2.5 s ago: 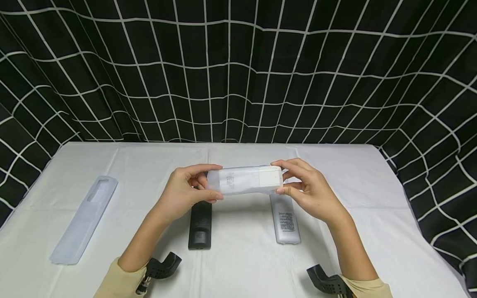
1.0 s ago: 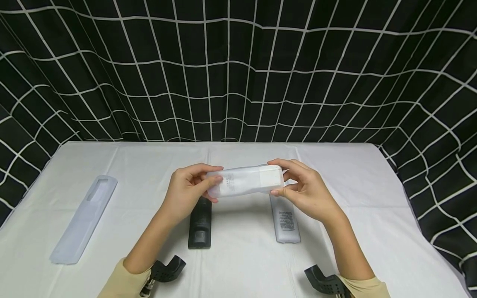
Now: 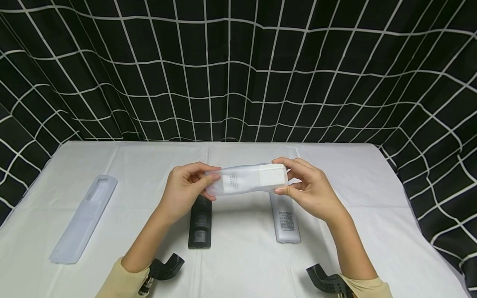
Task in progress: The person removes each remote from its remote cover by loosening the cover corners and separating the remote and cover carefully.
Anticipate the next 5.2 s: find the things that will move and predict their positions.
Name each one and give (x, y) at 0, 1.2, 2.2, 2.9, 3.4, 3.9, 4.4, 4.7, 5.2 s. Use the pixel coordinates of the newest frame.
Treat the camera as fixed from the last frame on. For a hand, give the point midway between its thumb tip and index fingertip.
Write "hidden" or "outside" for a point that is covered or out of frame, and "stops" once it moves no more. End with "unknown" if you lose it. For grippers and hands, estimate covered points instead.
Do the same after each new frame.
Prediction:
small white remote: (254, 178) (256, 177) (258, 177) (262, 176) (265, 174) (268, 173) (270, 173) (264, 177) (263, 175)
short translucent remote cover: (241, 180) (237, 179) (233, 180) (230, 178) (228, 177) (228, 176) (229, 177) (223, 183) (224, 186)
right hand: (281, 175) (282, 175) (284, 175) (288, 172) (291, 171) (294, 171) (295, 171) (289, 174) (289, 165)

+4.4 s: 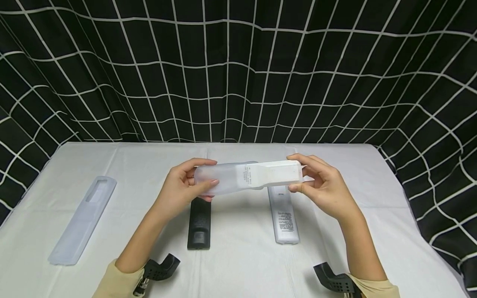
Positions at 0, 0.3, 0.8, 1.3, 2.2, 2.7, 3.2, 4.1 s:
small white remote: (269, 174) (263, 177) (262, 175) (262, 173) (268, 167) (273, 165) (276, 163) (283, 162)
short translucent remote cover: (228, 178) (222, 184) stops
right hand: (294, 172) (288, 175) (288, 166) (289, 162) (296, 156) (300, 155) (305, 153) (311, 152)

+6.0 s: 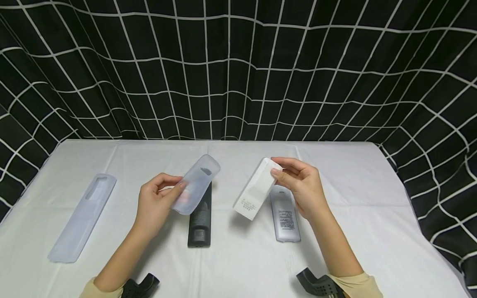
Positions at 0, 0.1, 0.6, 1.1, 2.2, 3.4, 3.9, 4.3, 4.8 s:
small white remote: (257, 189) (255, 190) (250, 200) (245, 204) (239, 209) stops
short translucent remote cover: (195, 185) (191, 185) (174, 188) (160, 193) (136, 203) (132, 212) stops
left hand: (200, 180) (196, 180) (180, 184) (168, 189) (146, 197) (141, 212) (140, 212) (140, 212) (140, 205)
right hand: (278, 165) (276, 166) (269, 173) (262, 176) (251, 180) (249, 180) (249, 179) (250, 179) (256, 176)

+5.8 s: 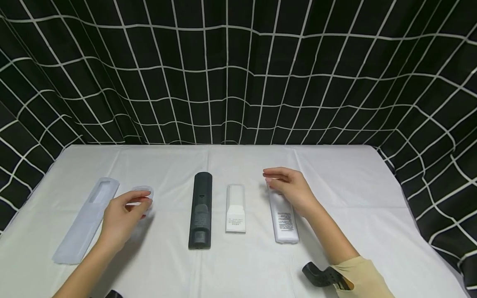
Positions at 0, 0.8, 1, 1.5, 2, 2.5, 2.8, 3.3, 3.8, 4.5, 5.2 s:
left hand: (169, 192) (205, 185) (217, 184) (240, 182) (259, 180) (276, 174) (279, 171) (277, 172) (277, 171) (280, 168) (282, 168)
right hand: (275, 174) (285, 166) (288, 165) (292, 164) (294, 166) (291, 166) (290, 166) (288, 169) (291, 169) (295, 166) (297, 165)

